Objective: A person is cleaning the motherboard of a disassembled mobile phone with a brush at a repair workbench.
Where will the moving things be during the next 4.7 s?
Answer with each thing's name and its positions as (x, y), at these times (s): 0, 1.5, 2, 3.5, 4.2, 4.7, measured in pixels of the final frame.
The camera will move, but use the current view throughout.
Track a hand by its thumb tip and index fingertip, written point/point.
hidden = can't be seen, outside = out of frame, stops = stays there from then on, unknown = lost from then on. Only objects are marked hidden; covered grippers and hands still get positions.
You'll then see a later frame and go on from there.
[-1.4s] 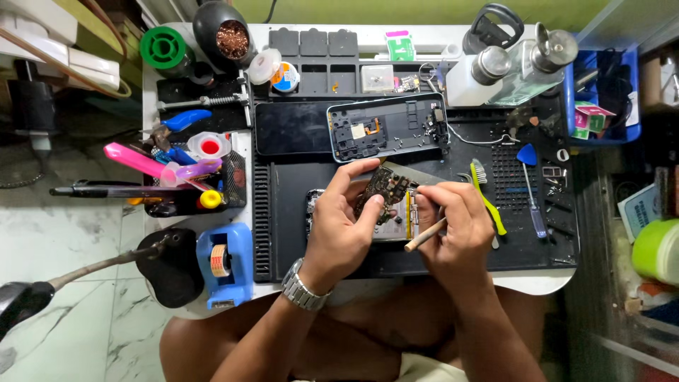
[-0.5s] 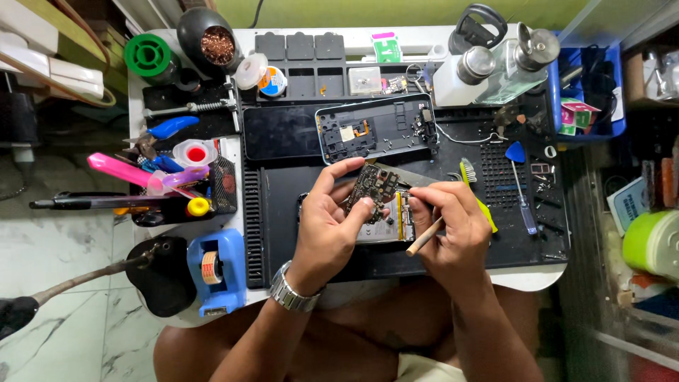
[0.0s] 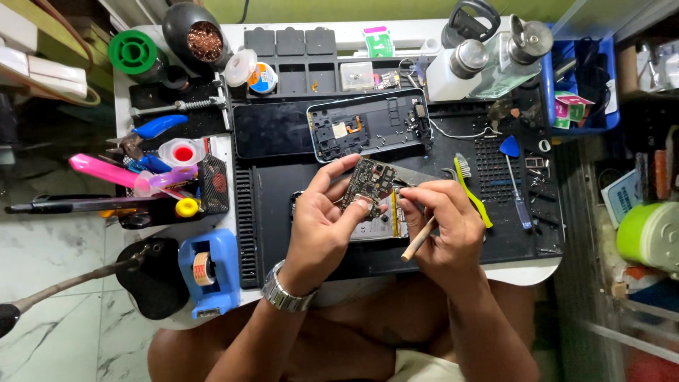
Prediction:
phone motherboard: (370, 185) (363, 197) (357, 200) (343, 178) (363, 191) (369, 190)
small wooden-handled brush: (423, 236) (427, 237) (421, 239) (392, 227) (430, 223) (430, 229)
left hand: (366, 202)/(360, 155) (382, 212)/(374, 172) (379, 207)/(371, 170) (340, 185)/(339, 157) (368, 196)/(364, 183) (372, 200)/(369, 174)
right hand: (402, 195)/(401, 191) (395, 206)/(389, 208) (389, 208)/(386, 206) (388, 209)/(378, 212) (394, 203)/(396, 202) (395, 204)/(401, 190)

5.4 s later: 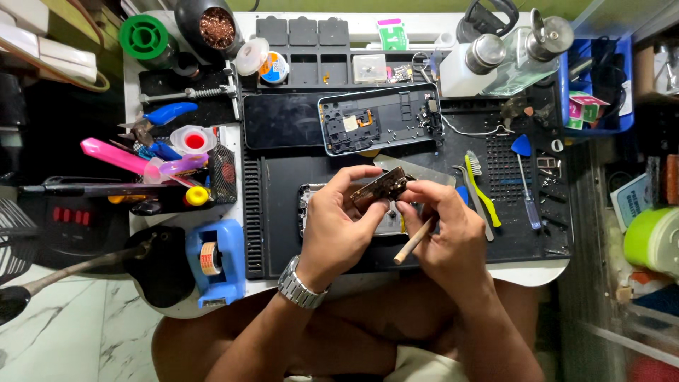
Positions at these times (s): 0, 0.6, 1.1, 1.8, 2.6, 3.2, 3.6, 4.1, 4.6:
small wooden-handled brush: (420, 235) (419, 235) (410, 240) (430, 234) (433, 232) (435, 228) (434, 227) (427, 231) (423, 233)
left hand: (386, 200)/(384, 166) (389, 203)/(383, 170) (386, 200)/(382, 174) (377, 198)/(362, 177) (385, 201)/(365, 178) (384, 202)/(369, 172) stops
right hand: (402, 201)/(409, 185) (400, 202)/(409, 185) (396, 198)/(401, 184) (403, 199)/(412, 189) (401, 205)/(405, 190) (400, 202)/(400, 187) (403, 199)/(398, 195) stops

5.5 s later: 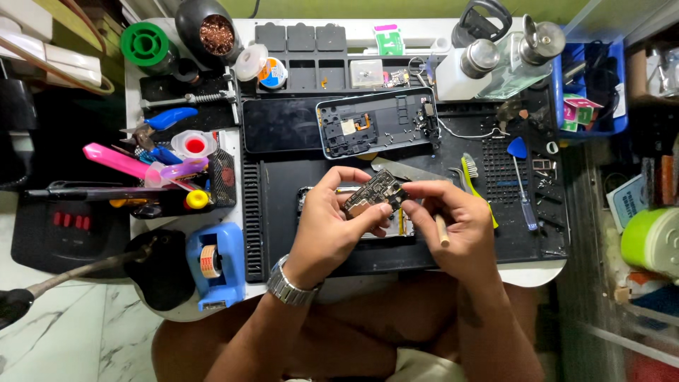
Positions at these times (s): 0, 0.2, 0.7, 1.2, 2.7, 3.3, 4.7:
phone motherboard: (376, 194) (376, 190) (356, 170) (364, 177) (380, 193) (383, 186) (370, 197)
small wooden-handled brush: (440, 225) (445, 219) (405, 225) (399, 230) (434, 221) (434, 222) (454, 214)
left hand: (386, 207)/(370, 183) (372, 191)/(368, 171) (344, 178)/(343, 164) (360, 189)/(351, 152) (382, 205)/(373, 174) (388, 209)/(395, 196) (370, 206)/(369, 176)
right hand: (406, 202)/(404, 193) (410, 194)/(411, 185) (389, 214)/(394, 213) (397, 218)/(388, 215) (397, 204)/(397, 204) (402, 201)/(397, 202) (417, 191)/(420, 195)

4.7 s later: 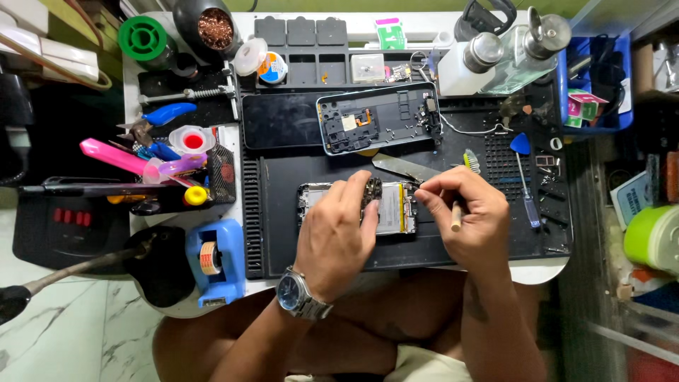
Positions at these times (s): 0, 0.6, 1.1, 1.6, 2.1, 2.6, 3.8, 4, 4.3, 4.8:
phone motherboard: (371, 193) (370, 201) (366, 210) stops
small wooden-handled brush: (456, 210) (450, 220) (496, 215) (488, 214) (478, 211) (473, 208) (473, 208) (469, 208) (470, 207) (477, 208)
left hand: (371, 202)/(370, 172) (384, 200)/(376, 177) (388, 200)/(393, 196) stops
right hand: (419, 187)/(421, 191) (408, 196)/(412, 199) (480, 192)/(451, 204) (471, 194)/(459, 203) (449, 199)/(454, 202) (445, 193)/(451, 204) (449, 189)/(450, 200) (445, 191)/(447, 205) (448, 189)/(448, 201) (455, 186)/(457, 200)

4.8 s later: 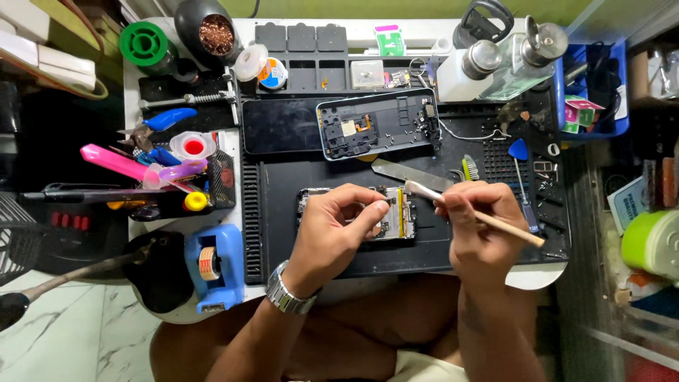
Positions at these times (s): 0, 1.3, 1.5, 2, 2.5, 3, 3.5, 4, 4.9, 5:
phone motherboard: (365, 215) (365, 215) (365, 215) (365, 215) (365, 215) (365, 215) (365, 215) (373, 210) (364, 184) (367, 186)
small wooden-handled brush: (474, 213) (464, 216) (467, 217) (463, 217) (465, 214) (462, 229) (485, 223) (491, 221) (473, 223) (468, 224)
left hand: (381, 207)/(388, 203) (381, 207)/(388, 203) (379, 206)/(388, 202) (380, 207)/(390, 203) (379, 207)/(389, 202) (382, 207)/(389, 203) (369, 196)/(375, 189) (377, 230)/(363, 183) (366, 191)/(369, 184) (371, 193)/(370, 186)
right hand: (452, 191)/(455, 205) (442, 197)/(445, 207) (450, 200)/(451, 212) (446, 201)/(447, 212) (447, 197)/(447, 206) (435, 199)/(414, 189) (432, 194)/(434, 193) (438, 191)/(446, 189) (416, 209)/(419, 204) (415, 210)/(415, 203)

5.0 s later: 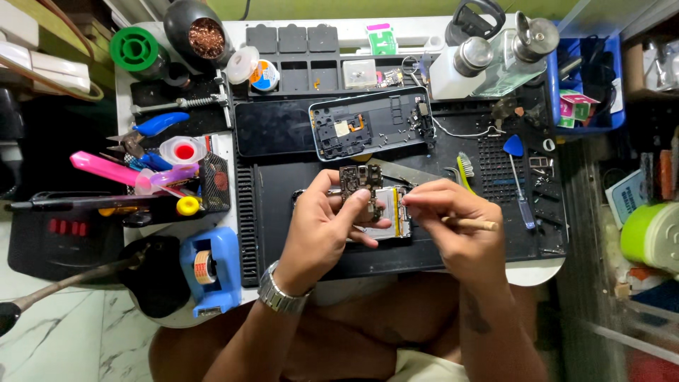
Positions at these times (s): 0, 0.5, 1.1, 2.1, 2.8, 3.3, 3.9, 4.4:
phone motherboard: (361, 187) (371, 186) (381, 194) (374, 198) (373, 198) (372, 199) (365, 202) (372, 199)
small wooden-handled brush: (462, 223) (457, 222) (455, 219) (447, 222) (445, 223) (444, 224) (459, 220) (445, 225)
left hand: (364, 194)/(364, 186) (379, 207)/(376, 189) (385, 214)/(384, 193) (380, 211)/(374, 190) (379, 212)/(368, 190) (375, 210)/(367, 193) (370, 212)/(359, 192) (380, 214)/(361, 191)
right hand: (409, 209)/(408, 203) (403, 210)/(405, 203) (403, 207)/(408, 187) (394, 208)/(409, 193) (394, 211)/(406, 194) (393, 211)/(405, 195) (415, 198)/(425, 191) (395, 209)/(407, 197)

